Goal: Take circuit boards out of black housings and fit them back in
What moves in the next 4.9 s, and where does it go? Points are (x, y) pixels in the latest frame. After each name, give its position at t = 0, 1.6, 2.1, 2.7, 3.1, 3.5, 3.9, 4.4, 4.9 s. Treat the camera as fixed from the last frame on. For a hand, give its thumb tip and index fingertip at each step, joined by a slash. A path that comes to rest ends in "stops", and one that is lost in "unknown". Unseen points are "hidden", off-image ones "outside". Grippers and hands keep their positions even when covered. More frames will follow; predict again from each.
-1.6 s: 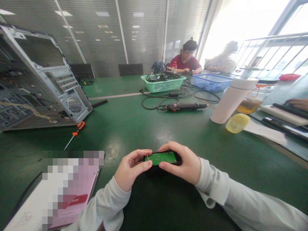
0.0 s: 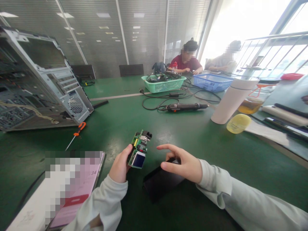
green circuit board with small display: (140, 150) (131, 144) (132, 144) (135, 145) (136, 147) (147, 160) (157, 165) (155, 164) (155, 161)
black plastic housing: (163, 180) (169, 156) (189, 143) (228, 151) (270, 159) stops
left hand: (133, 143)/(140, 147) (126, 143)/(136, 143) (126, 143)/(136, 143) (128, 144)/(137, 146) (134, 145)/(147, 153) (144, 153)/(159, 175) (149, 152)/(163, 184) (144, 146)/(156, 172) (141, 145)/(152, 169)
right hand: (159, 167)/(157, 150) (175, 132)/(159, 145) (186, 148)/(189, 133) unknown

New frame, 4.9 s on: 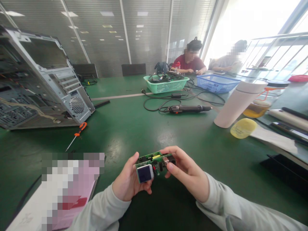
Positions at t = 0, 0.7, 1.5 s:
left hand: (141, 150)/(151, 174) (145, 159)/(155, 174) (147, 160)/(155, 173)
right hand: (167, 164)/(161, 154) (161, 174)/(159, 150) (159, 173)/(158, 147)

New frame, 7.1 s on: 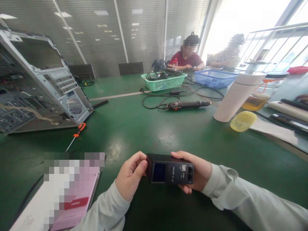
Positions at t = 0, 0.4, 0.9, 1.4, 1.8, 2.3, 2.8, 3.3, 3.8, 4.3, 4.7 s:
green circuit board with small display: (169, 172) (169, 166) (167, 165) (164, 160) (162, 156) (163, 157) (163, 159) (162, 158) (161, 170) (159, 168) (141, 149)
black plastic housing: (170, 170) (170, 166) (168, 165) (161, 169) (163, 159) (165, 159) (166, 161) (167, 168) (170, 176) stops
left hand: (148, 159)/(149, 170) (146, 155)/(146, 170) (145, 153)/(147, 169) (140, 151)/(146, 152) (151, 161)/(150, 150) (154, 164)/(149, 157) (153, 162)/(150, 157) (152, 161)/(149, 154) (163, 183)/(158, 171) (157, 172)/(156, 168) (134, 145)/(141, 150)
right hand: (167, 153)/(169, 175) (169, 155)/(177, 183) (168, 155)/(171, 183) (167, 163)/(168, 164) (170, 165)/(168, 146) (170, 163)/(169, 141) (166, 166)/(165, 149) (168, 163)/(168, 154) (168, 172)/(163, 159) (166, 171)/(161, 154) (166, 167)/(164, 142)

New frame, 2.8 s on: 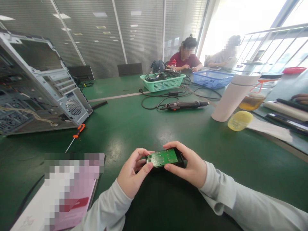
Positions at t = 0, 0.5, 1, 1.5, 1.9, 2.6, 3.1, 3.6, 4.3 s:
green circuit board with small display: (162, 158) (161, 157) (160, 169) (157, 167) (140, 149) (142, 153) stops
black plastic housing: (165, 160) (166, 167) (169, 175) (168, 174) (167, 174) (174, 145) (173, 151) (168, 146) (175, 152)
left hand: (152, 161)/(149, 157) (151, 161)/(148, 154) (162, 181)/(157, 171) (156, 171)/(155, 167) (134, 145)/(140, 150) (135, 148)/(147, 152) (138, 150)/(151, 154) stops
right hand: (165, 165)/(164, 148) (167, 162)/(167, 153) (166, 171)/(162, 158) (165, 170)/(160, 153) (165, 166)/(162, 142) (176, 135)/(171, 147) (171, 142)/(164, 159) (169, 143)/(162, 151) (181, 157)/(164, 147)

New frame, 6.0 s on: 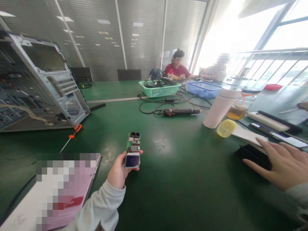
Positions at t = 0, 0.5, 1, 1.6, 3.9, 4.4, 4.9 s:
green circuit board with small display: (133, 150) (137, 148) (138, 150) (151, 163) hidden hidden (207, 147)
black plastic housing: (256, 158) (256, 158) (256, 158) (256, 158) (256, 158) (230, 154) (207, 151)
left hand: (128, 150)/(139, 151) (134, 150)/(138, 150) (133, 151)/(149, 154) (149, 169)/(150, 159) (141, 163)/(148, 161) (141, 163)/(149, 162) (147, 169)/(150, 158)
right hand: (241, 159)/(255, 139) (159, 164)/(154, 145) (158, 162)/(155, 146) (171, 145)/(162, 141) unknown

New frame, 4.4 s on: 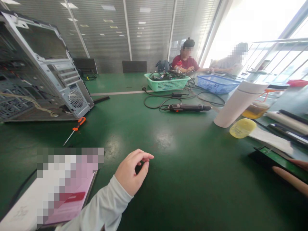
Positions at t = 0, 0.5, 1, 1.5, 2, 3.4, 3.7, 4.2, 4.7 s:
green circuit board with small display: hidden (223, 150) (157, 158) (159, 156) (161, 154) (161, 156) (159, 162) (157, 163) (156, 163)
black plastic housing: (249, 161) (222, 154) (158, 160) (163, 162) (162, 157) (163, 167) (167, 170) stops
left hand: (146, 162)/(154, 161) (152, 168)/(156, 156) (152, 167)/(149, 153) (152, 164)/(152, 155) (149, 160)/(148, 152) (150, 159)/(150, 155) (154, 168)/(155, 155) (157, 169)/(155, 161) (156, 169)/(155, 160)

